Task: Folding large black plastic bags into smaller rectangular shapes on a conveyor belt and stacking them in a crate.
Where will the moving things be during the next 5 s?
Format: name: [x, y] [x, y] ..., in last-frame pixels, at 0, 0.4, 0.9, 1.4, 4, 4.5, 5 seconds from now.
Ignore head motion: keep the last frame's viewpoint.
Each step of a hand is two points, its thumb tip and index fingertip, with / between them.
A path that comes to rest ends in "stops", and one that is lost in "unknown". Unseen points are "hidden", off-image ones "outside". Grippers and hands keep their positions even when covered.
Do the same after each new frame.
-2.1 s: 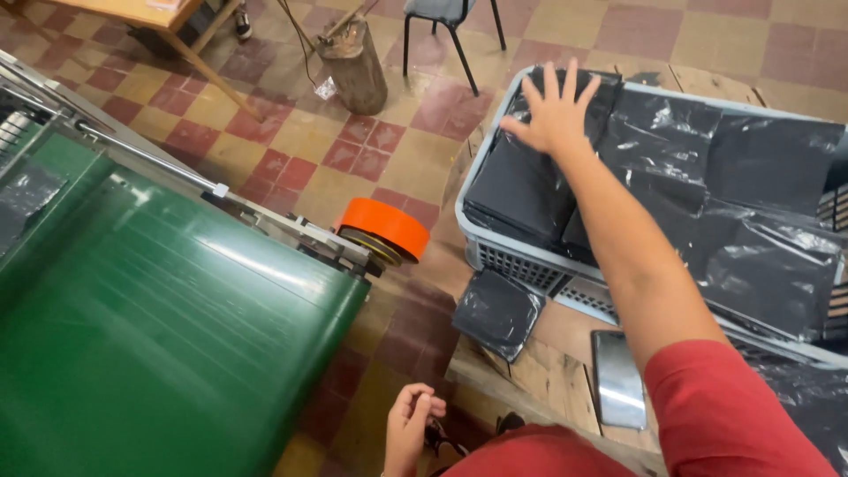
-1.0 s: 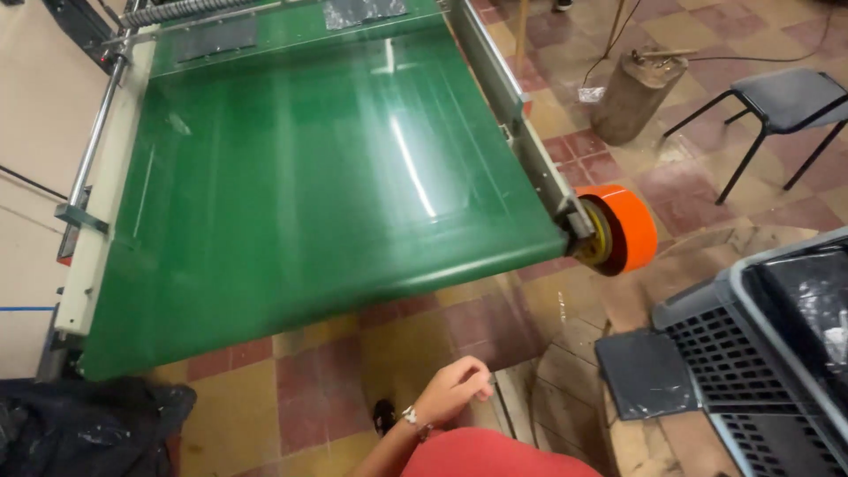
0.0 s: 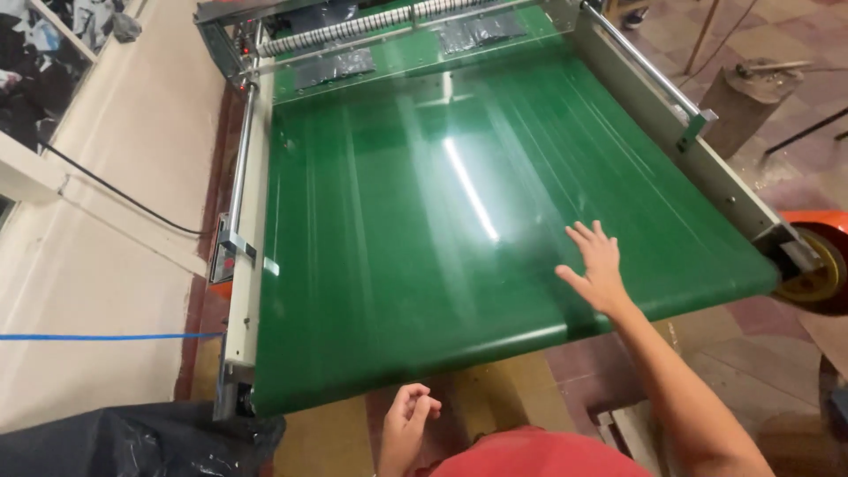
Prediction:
left hand: [424, 398]/[429, 395] [436, 382]/[430, 368] [478, 361]/[465, 335] [490, 341]/[480, 317] unknown
right hand: [556, 268]/[567, 229] [525, 315]/[537, 277] [527, 335]/[535, 294] [539, 334]/[534, 288] [528, 329]/[532, 315] [539, 317]/[542, 305] [568, 301]/[574, 287]

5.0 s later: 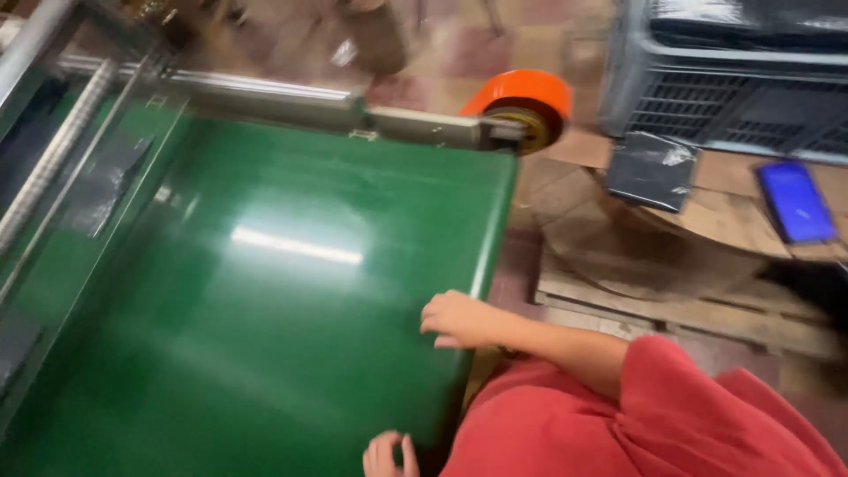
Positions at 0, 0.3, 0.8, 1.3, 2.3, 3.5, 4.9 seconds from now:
black plastic bag: [106, 183] [106, 183] [106, 183] [106, 183] [106, 183] [106, 183] [322, 269]
left hand: [402, 435]/[399, 437] [406, 425]/[403, 436] [413, 419]/[410, 429] [413, 418]/[410, 425] [418, 410]/[413, 415] [464, 361]/[441, 356] [270, 327]/[264, 328]
right hand: [435, 345]/[426, 331] [430, 325]/[419, 313] [427, 315]/[415, 305] [427, 316]/[414, 307] [427, 289]/[420, 279] [430, 236]/[431, 215] [328, 155]/[337, 202]

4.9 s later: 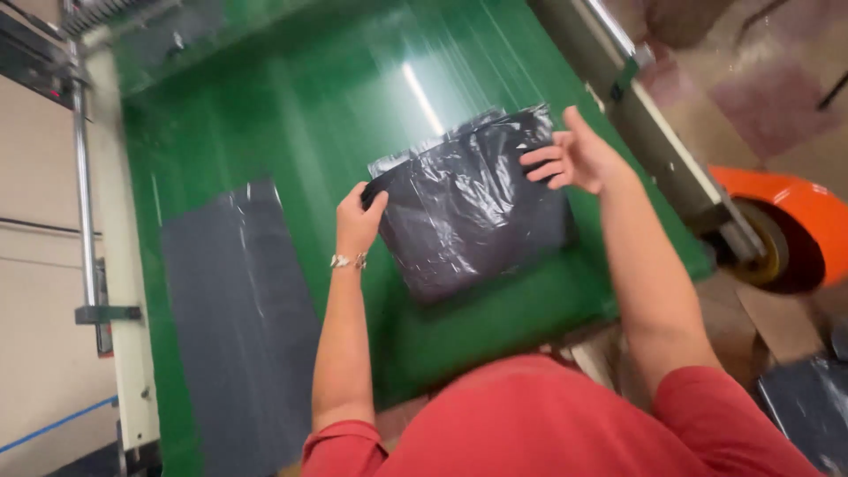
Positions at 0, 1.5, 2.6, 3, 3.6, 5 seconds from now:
black plastic bag: [470, 205] [468, 201] [482, 217] [481, 222] [501, 247] [508, 230]
black plastic bag: [245, 331] [245, 331] [245, 331] [245, 331] [245, 331] [260, 295]
left hand: [385, 198]/[380, 193] [444, 192]/[458, 188] [489, 238]/[462, 206] [464, 274]/[424, 231] [480, 240]/[486, 263] [213, 446]/[209, 426]
right hand: [573, 107]/[531, 152] [491, 138]/[494, 122] [457, 226]/[459, 191] [516, 209]/[534, 169] [503, 292]/[495, 289] [310, 378]/[306, 376]

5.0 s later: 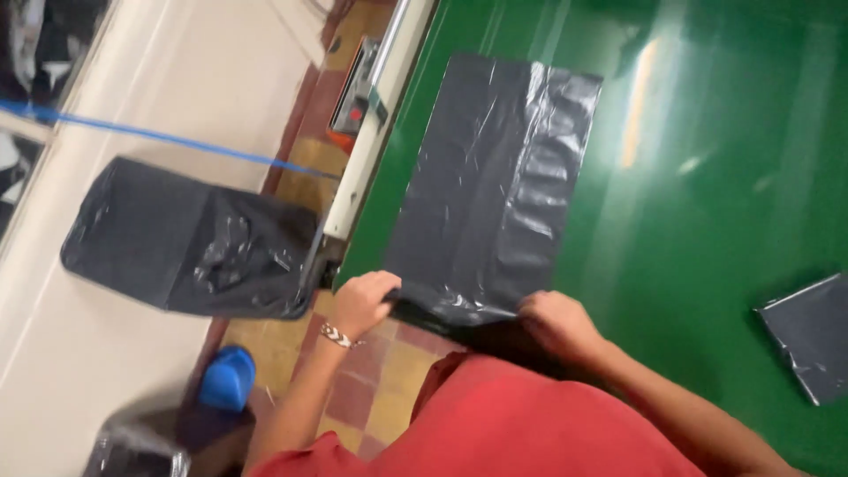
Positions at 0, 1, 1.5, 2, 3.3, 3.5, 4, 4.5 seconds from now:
black plastic bag: [493, 192] [515, 151] [497, 167] [502, 165] [718, 288] [814, 328] [796, 326] [746, 292]
left hand: [392, 295]/[402, 278] [507, 106]/[508, 111] [421, 119]/[433, 123] [448, 195]/[441, 198] [718, 266]/[700, 250] [818, 292]/[796, 275] [812, 303]/[807, 278] [799, 297]/[782, 266]
right hand: [529, 316]/[522, 310] [578, 103]/[590, 92] [553, 207]/[545, 194] [483, 219]/[474, 180] [758, 318]/[812, 317] outside outside outside

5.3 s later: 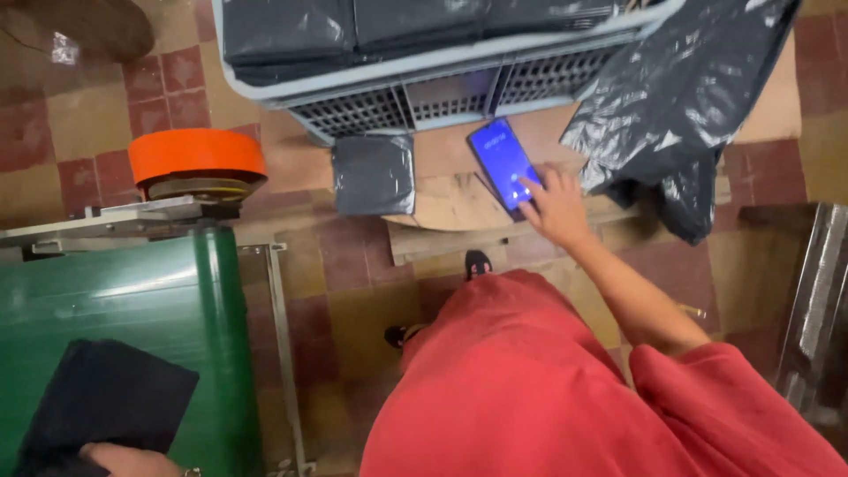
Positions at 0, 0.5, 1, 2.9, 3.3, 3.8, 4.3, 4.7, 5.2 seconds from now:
black plastic bag: [193, 354] [238, 308] [472, 237] hidden hidden hidden hidden hidden hidden
right hand: [519, 202]/[521, 176] [573, 164]/[576, 155] [491, 244]/[468, 197] [517, 18]/outside [386, 377]/[380, 369] outside [218, 462]/[212, 456] [190, 403]/[179, 392] [187, 352]/[172, 328]

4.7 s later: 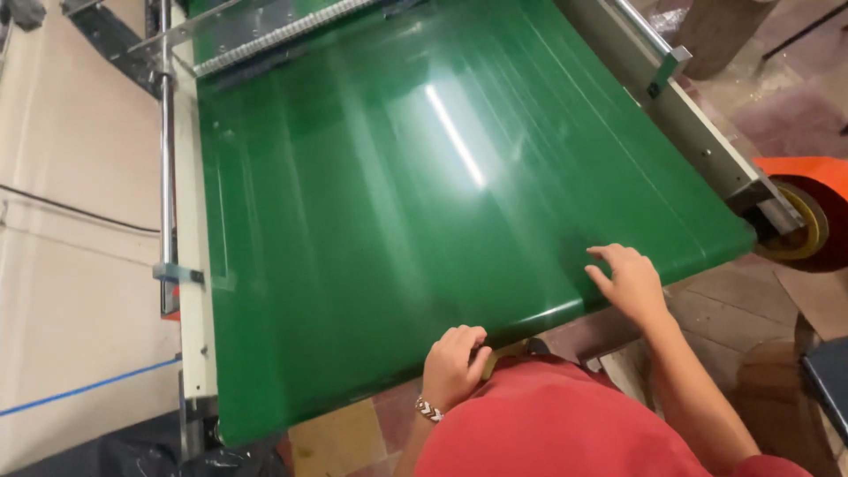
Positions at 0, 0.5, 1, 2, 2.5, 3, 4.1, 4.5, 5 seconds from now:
black plastic bag: [404, 7] [404, 7] [404, 7] [532, 170] [513, 169] [513, 158] [528, 176] [524, 174] [512, 162]
left hand: [484, 347]/[482, 343] [522, 341]/[515, 321] [546, 343]/[548, 301] [460, 199]/[452, 191] [427, 165]/[421, 163] [492, 156]/[488, 154] [443, 211]/[434, 218] [442, 209]/[428, 207] [509, 209]/[477, 182]
right hand: [590, 270]/[590, 254] [623, 249]/[639, 229] [626, 228]/[656, 213] [618, 112]/[602, 143] [529, 121]/[537, 125] [513, 132]/[517, 116] [574, 160]/[571, 145] [555, 154]/[560, 147] [511, 201]/[512, 162]

